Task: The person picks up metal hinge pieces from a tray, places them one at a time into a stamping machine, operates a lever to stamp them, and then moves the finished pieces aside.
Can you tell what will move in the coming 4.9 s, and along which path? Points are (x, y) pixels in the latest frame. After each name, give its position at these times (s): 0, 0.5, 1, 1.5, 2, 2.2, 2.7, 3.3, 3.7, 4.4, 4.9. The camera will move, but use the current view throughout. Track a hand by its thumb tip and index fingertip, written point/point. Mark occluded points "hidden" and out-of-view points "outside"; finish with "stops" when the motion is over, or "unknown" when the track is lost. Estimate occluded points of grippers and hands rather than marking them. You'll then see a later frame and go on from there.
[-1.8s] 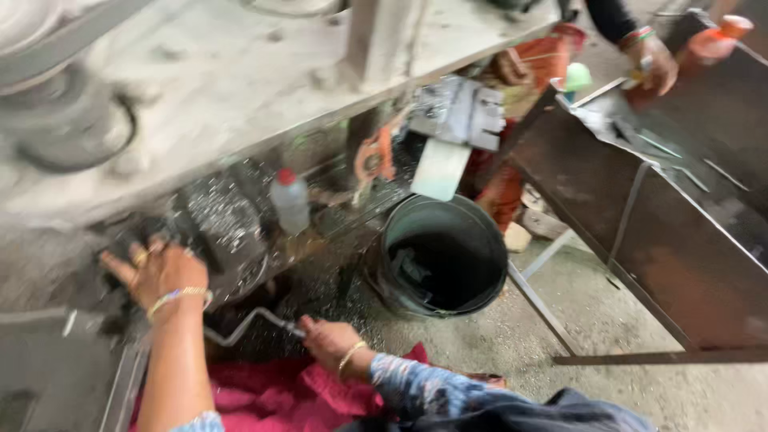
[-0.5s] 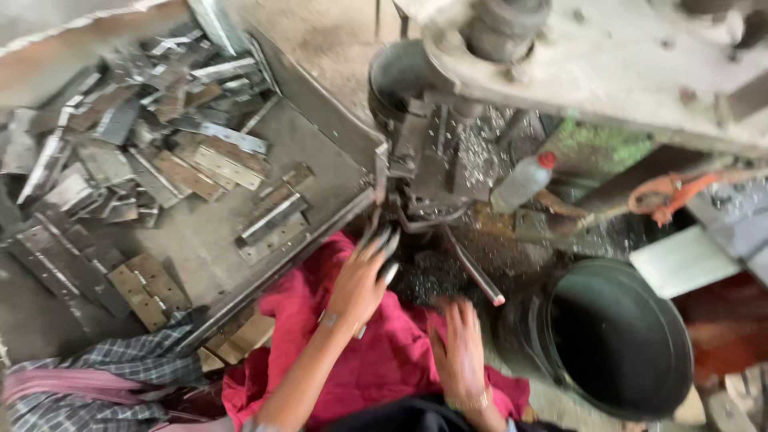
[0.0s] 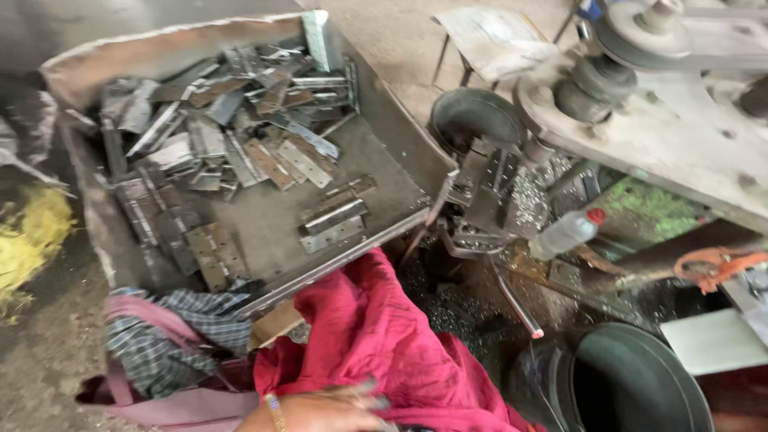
left hand: (360, 431)/(388, 425) (454, 333)/(462, 337) outside (380, 357)/(387, 346) (338, 358)/(341, 337) (313, 346)/(291, 333) (333, 335)/(305, 330) (338, 354)/(327, 343) (336, 338)/(316, 320) (346, 348)/(321, 333) unknown
right hand: (481, 403)/(482, 376) (491, 405)/(484, 375) (508, 419)/(494, 389) (486, 384)/(463, 358) (402, 416)/(393, 385) (443, 370)/(453, 332) (441, 383)/(434, 358) (425, 391)/(418, 373) (438, 388)/(431, 369) (453, 384)/(454, 369) (464, 394)/(464, 374)

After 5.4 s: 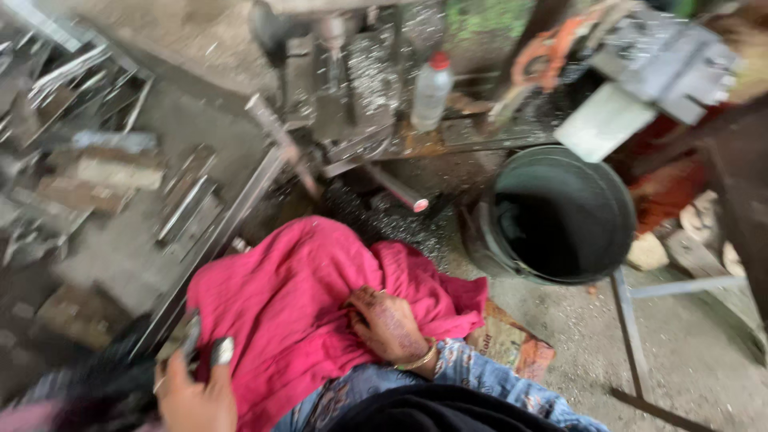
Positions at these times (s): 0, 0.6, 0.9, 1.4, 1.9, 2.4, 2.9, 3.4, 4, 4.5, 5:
bent metal lever handle: (391, 185) (391, 185) (391, 185) (391, 185) (391, 185) (391, 185) (391, 185) (391, 185) (362, 165) (357, 173) (383, 178)
left hand: (225, 343)/(191, 345) (213, 350)/(189, 342) (242, 361)/(230, 337) (200, 375)/(187, 360) (255, 263)/(205, 247) (254, 256)/(206, 248) (261, 263)/(212, 248) (264, 262)/(216, 249) (290, 218)/(258, 200) (242, 204)/(215, 203) (197, 210)/(189, 203)
right hand: (356, 318)/(351, 304) (344, 314)/(336, 304) (342, 313)/(334, 303) (341, 312)/(332, 304) (353, 312)/(345, 303) (356, 305)/(347, 295) (367, 297)/(363, 287) (360, 303)/(363, 285) (366, 173)/(368, 162) (365, 175)/(367, 165) (386, 191)/(399, 176)

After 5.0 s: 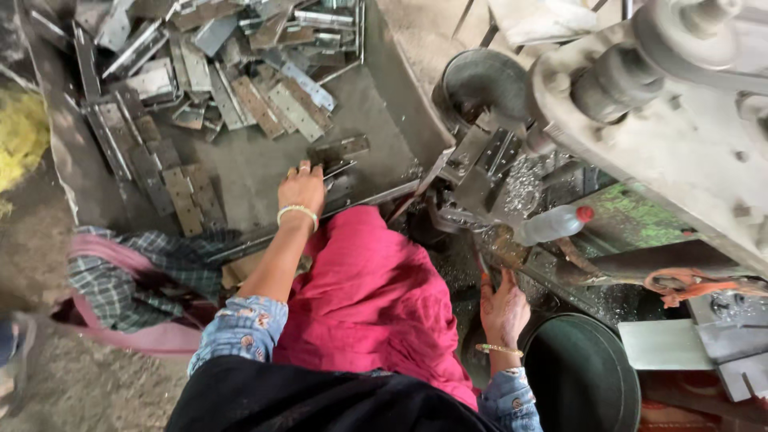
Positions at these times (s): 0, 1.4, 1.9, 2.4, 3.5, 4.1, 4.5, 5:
bent metal lever handle: (482, 258) (473, 280) (473, 285) (473, 272) (464, 271) (451, 288) (461, 276) (462, 276)
steel hinge with shiny knuckle: (329, 174) (480, 145) (481, 193) (476, 179) (486, 163) (492, 153) (488, 166) (503, 163)
left hand: (318, 180)/(315, 169) (442, 159)/(455, 147) (475, 228)/(490, 214) (455, 224)/(458, 212) (468, 199)/(471, 187) (474, 189)/(474, 177) (468, 210)/(470, 183) (508, 206)/(514, 189)
right hand: (485, 275)/(502, 269) (472, 303)/(484, 287) (473, 307)/(484, 292) (473, 296)/(484, 288) (464, 308)/(473, 296) (456, 313)/(465, 303) (465, 303)/(474, 295) (466, 301)/(475, 292)

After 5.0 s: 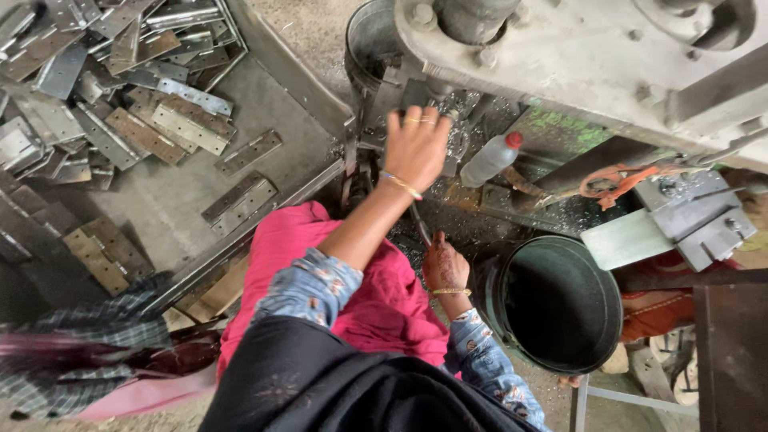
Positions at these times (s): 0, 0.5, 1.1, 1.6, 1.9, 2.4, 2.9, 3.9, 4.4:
bent metal lever handle: (421, 228) (427, 228) (418, 245) (421, 239) (423, 229) (422, 239) (430, 212) (425, 197) (429, 198)
steel hinge with shiny knuckle: (418, 106) (405, 153) (409, 140) (415, 120) (414, 110) (414, 102) (416, 97) hidden hidden
dark steel hinge: (251, 151) (251, 151) (251, 151) (251, 151) (251, 151) (251, 151) (251, 151) (258, 128) (314, 158)
left hand: (439, 147)/(440, 129) (402, 178)/(395, 166) (413, 166)/(404, 153) (413, 149)/(407, 131) (409, 156)/(407, 144) (406, 140)/(407, 130) (415, 138)/(413, 137) (258, 137)/(258, 140) (301, 161)/(295, 150)
right hand: (432, 251)/(439, 240) (437, 245)/(436, 254) (430, 263)/(427, 265) (430, 261)/(433, 256) (431, 259)/(437, 251) (431, 266)/(436, 260) (435, 222)/(448, 214) (436, 208)/(447, 205) (435, 205)/(447, 206)

